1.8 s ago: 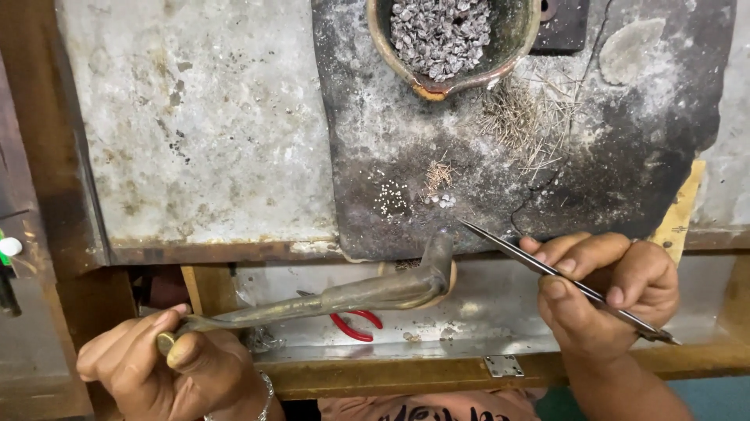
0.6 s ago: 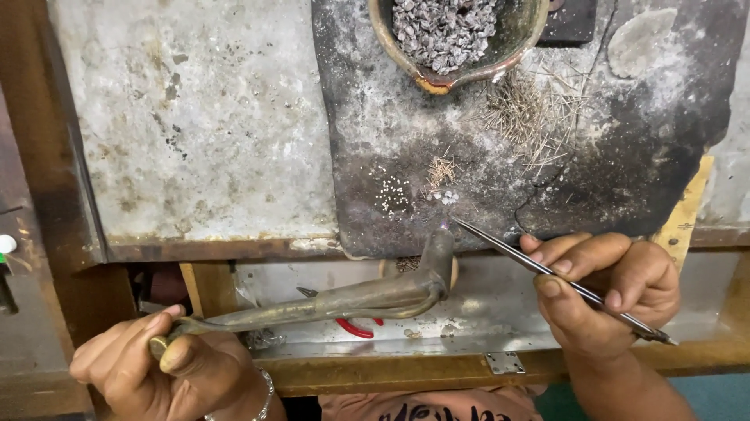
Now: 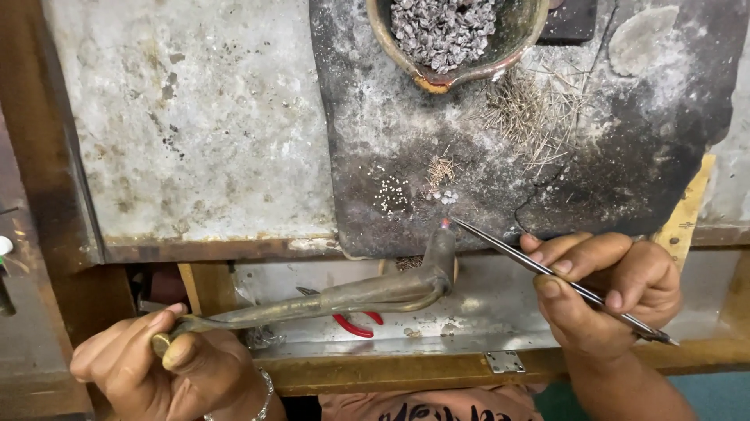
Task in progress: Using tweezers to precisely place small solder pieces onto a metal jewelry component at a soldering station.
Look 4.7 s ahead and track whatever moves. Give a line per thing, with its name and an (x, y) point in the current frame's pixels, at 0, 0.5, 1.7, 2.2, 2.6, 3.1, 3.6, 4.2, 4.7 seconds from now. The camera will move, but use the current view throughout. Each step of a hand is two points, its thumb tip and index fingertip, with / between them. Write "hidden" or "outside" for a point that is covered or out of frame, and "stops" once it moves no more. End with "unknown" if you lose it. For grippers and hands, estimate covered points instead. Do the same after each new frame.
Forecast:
brass soldering torch: (321, 303) (321, 301) (301, 295) (297, 267) (281, 257) (271, 265) (275, 271) (297, 277) (302, 280)
long steel tweezers: (565, 281) (564, 281) (563, 280) (573, 285) (571, 291) (523, 334) (569, 343) (582, 283) (585, 277)
left hand: (165, 350)/(163, 323) (170, 345)/(165, 320) (156, 346)/(154, 323) (147, 346)/(145, 316) (135, 351)/(138, 322) (129, 367)/(132, 328) (126, 366)/(131, 331) (150, 339)/(150, 316) (152, 334)/(155, 318)
right hand: (550, 286)/(609, 299) (549, 286)/(611, 300) (549, 287)/(608, 300) (559, 290)/(622, 306) (548, 291)/(616, 306) (478, 324)/(523, 335) (537, 344)/(584, 344) (556, 280)/(620, 283) (568, 274)/(632, 279)

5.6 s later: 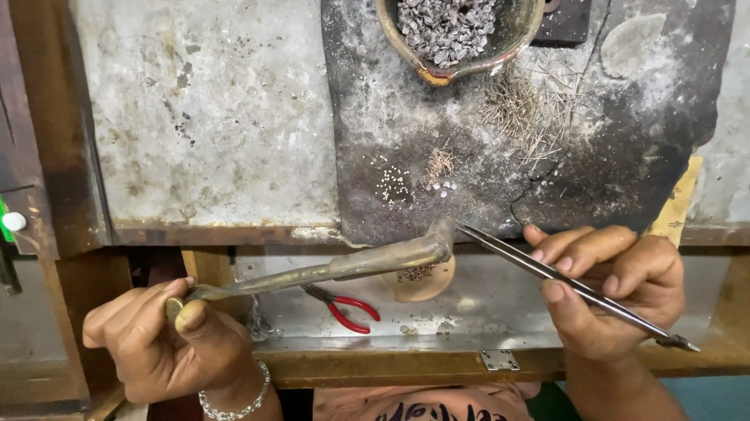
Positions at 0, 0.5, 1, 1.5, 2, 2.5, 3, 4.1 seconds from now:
brass soldering torch: (328, 270) (327, 272) (325, 272) (312, 271) (309, 268) (310, 268) (316, 265) (320, 260)
long steel tweezers: (577, 287) (566, 291) (561, 292) (562, 292) (569, 294) (583, 289) (575, 316) (567, 314)
left hand: (187, 305)/(182, 293) (185, 306)/(180, 291) (182, 305)/(178, 293) (176, 306)/(168, 290) (172, 306)/(167, 292) (171, 303)/(165, 291) (179, 306)/(171, 293) (181, 309)/(170, 292)
right hand: (553, 285)/(611, 290) (541, 290)/(602, 296) (536, 296)/(599, 297) (538, 294)/(601, 296) (550, 296)/(610, 296) (555, 284)/(628, 303) (535, 300)/(607, 331) (543, 317)/(598, 332)

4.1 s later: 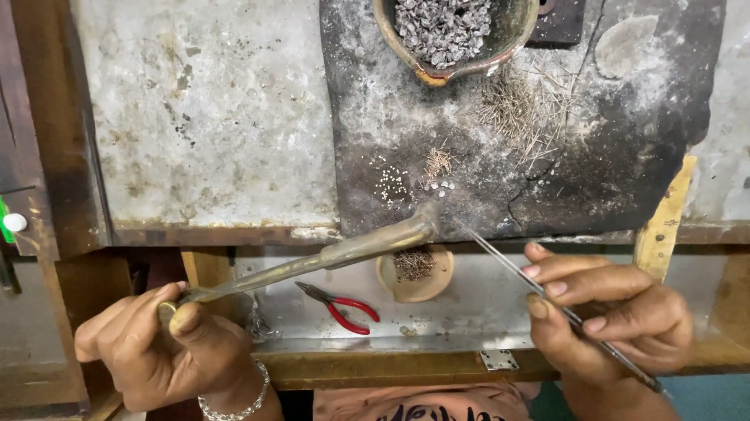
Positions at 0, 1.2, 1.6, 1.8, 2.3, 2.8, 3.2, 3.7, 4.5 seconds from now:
brass soldering torch: (319, 260) (307, 264) (308, 266) (316, 271) (326, 273) (330, 274) (319, 270) (326, 271) (327, 271)
long steel tweezers: (565, 311) (559, 278) (572, 279) (569, 283) (563, 285) stops
right hand: (540, 314)/(596, 329) (540, 286)/(585, 301) (552, 283)/(602, 297) (554, 289)/(604, 300) (545, 288)/(594, 299) (544, 289)/(595, 301) (542, 291)/(590, 301) stops

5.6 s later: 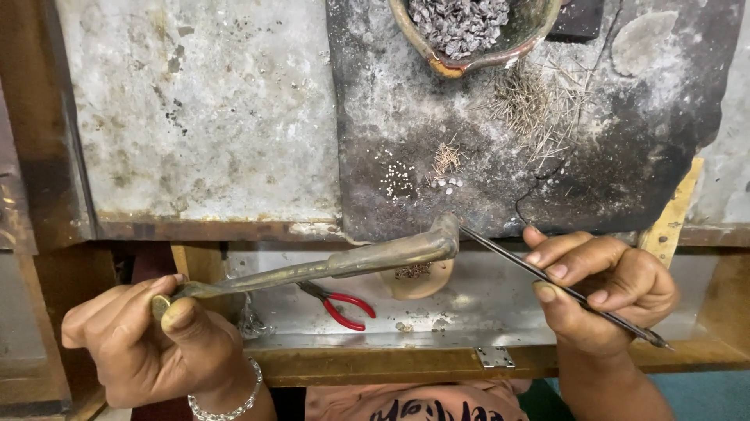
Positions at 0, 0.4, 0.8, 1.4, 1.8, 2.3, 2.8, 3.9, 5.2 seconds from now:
brass soldering torch: (327, 267) (328, 266) (329, 266) (329, 268) (327, 267) (301, 264) (326, 270) (325, 268) (301, 263)
left hand: (177, 300)/(169, 291) (178, 299)/(169, 289) (177, 299)/(170, 290) (176, 299)/(171, 291) (172, 301)/(168, 290) (149, 309)/(148, 290) (171, 306)/(165, 291) (172, 301)/(168, 290) (153, 307)/(147, 290)

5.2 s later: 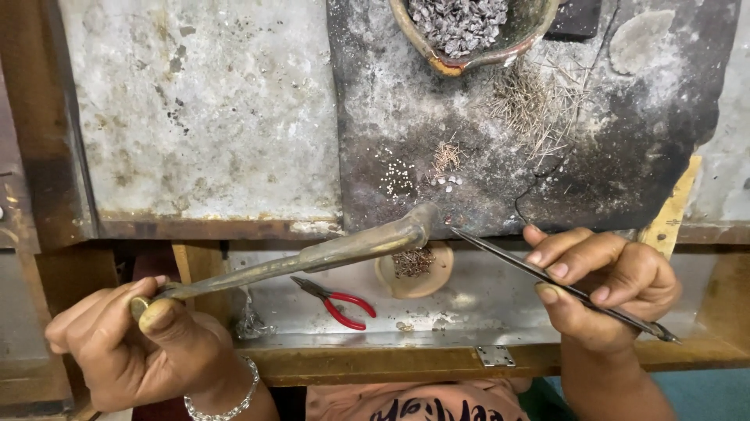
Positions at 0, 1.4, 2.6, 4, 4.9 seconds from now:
brass soldering torch: (301, 261) (292, 258) (282, 249) (322, 263) (324, 276)
long steel tweezers: (565, 284) (649, 252) (674, 218) (584, 274) (591, 264)
left hand: (155, 304)/(148, 287) (162, 300)/(163, 285) (150, 300)/(153, 284) (180, 298)/(176, 286) (180, 306)/(176, 288)
right hand: (550, 292)/(598, 300) (637, 247)/(686, 256) (654, 201)/(708, 205) (569, 275)/(615, 289) (570, 262)/(628, 264)

